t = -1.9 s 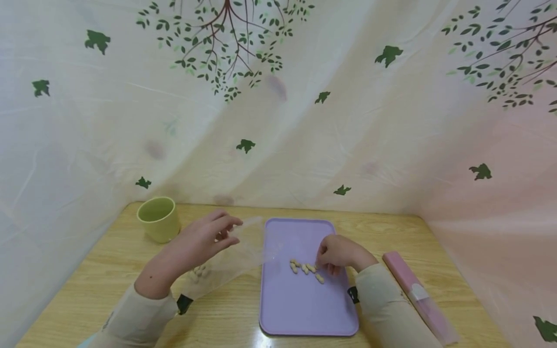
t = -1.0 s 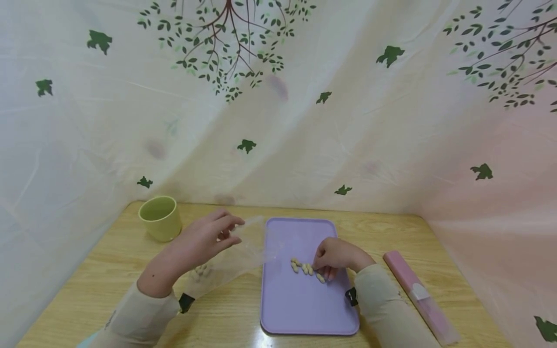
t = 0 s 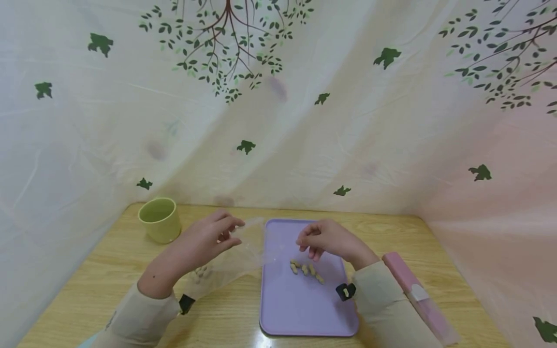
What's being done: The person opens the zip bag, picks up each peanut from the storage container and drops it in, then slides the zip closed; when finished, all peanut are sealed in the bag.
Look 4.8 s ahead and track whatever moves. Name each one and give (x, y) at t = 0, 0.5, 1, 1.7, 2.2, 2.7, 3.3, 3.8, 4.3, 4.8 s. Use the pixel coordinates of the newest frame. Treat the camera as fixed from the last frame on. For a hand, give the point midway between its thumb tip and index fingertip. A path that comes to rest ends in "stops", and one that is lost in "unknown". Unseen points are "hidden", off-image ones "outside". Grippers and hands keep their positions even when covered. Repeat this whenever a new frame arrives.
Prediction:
peanut in shell: (298, 245) (279, 242) hidden hidden hidden hidden hidden hidden hidden hidden
peanut in shell: (319, 278) (319, 278) (319, 278) (319, 278) (319, 278) (318, 281) (320, 277) (315, 261) (306, 252) (290, 245)
right hand: (299, 243) (279, 242) (282, 240) (309, 253) (323, 275) (321, 281) (322, 279) (316, 260) (304, 248) (290, 246)

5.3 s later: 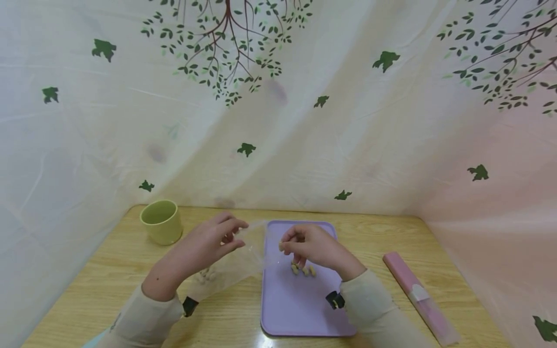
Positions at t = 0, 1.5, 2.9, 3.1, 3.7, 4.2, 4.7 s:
peanut in shell: (312, 272) (312, 272) (312, 270) (313, 267) (305, 251) (290, 244) (284, 243)
right hand: (284, 247) (305, 255) (313, 270) (314, 264) (305, 247) (291, 241) (284, 243)

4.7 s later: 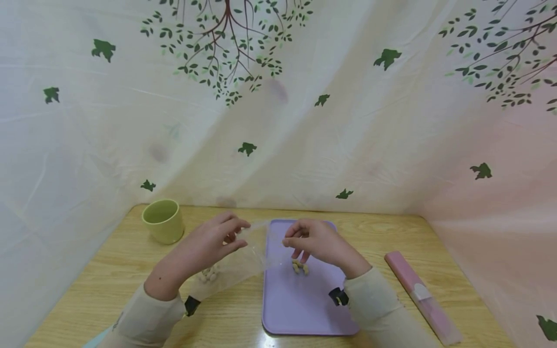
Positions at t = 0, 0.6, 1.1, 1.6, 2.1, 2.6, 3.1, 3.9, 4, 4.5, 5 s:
peanut in shell: (305, 270) (305, 270) (305, 270) (305, 270) (305, 270) (304, 272) (300, 257) (287, 240) (285, 241) hidden hidden
right hand: (286, 243) (289, 243) (299, 241) (308, 254) (308, 269) (306, 271) (300, 252) (287, 241) (286, 241) (284, 241) (290, 235)

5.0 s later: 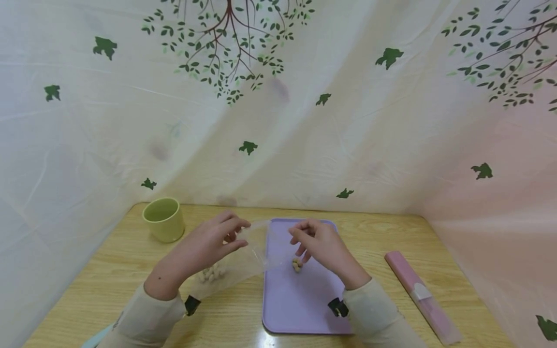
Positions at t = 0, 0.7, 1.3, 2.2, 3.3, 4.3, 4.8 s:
peanut in shell: (298, 263) (298, 263) (296, 262) (296, 258) (280, 239) hidden hidden
right hand: (290, 234) (302, 249) (298, 265) (298, 260) (282, 242) (286, 238) (304, 246)

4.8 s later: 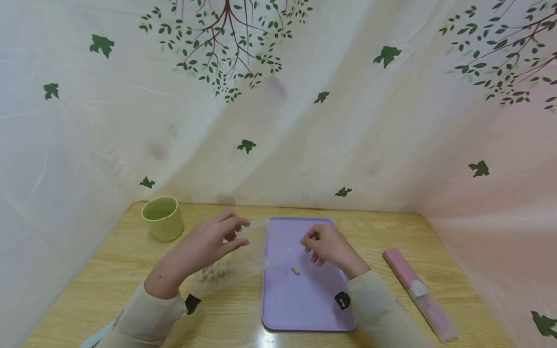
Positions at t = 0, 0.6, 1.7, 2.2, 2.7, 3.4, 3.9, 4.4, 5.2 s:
clear zip bag: (238, 258) (238, 258) (238, 258) (238, 259) (238, 259) (237, 256) (239, 257) (235, 257) (235, 243)
peanut in shell: (296, 270) (294, 270) (296, 240) (278, 239) hidden hidden hidden hidden hidden
left hand: (248, 235) (249, 236) (249, 236) (250, 237) (249, 236) (247, 229) (248, 232) (241, 203) (195, 196)
right hand: (303, 244) (297, 271) (297, 243) (280, 245) (273, 247) (271, 258) (273, 240) (270, 243) (294, 226)

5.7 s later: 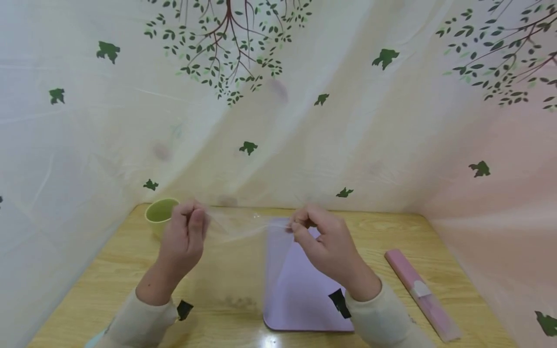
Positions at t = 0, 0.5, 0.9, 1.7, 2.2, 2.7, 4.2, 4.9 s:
clear zip bag: (240, 261) (238, 253) (238, 256) (239, 258) (238, 259) (238, 263) (233, 268) (228, 251)
left hand: (202, 212) (193, 209) (198, 213) (216, 221) (216, 225) (233, 238) (231, 239) (219, 202)
right hand: (297, 228) (287, 233) (287, 232) (267, 235) (262, 239) (255, 243) (272, 248) (291, 212)

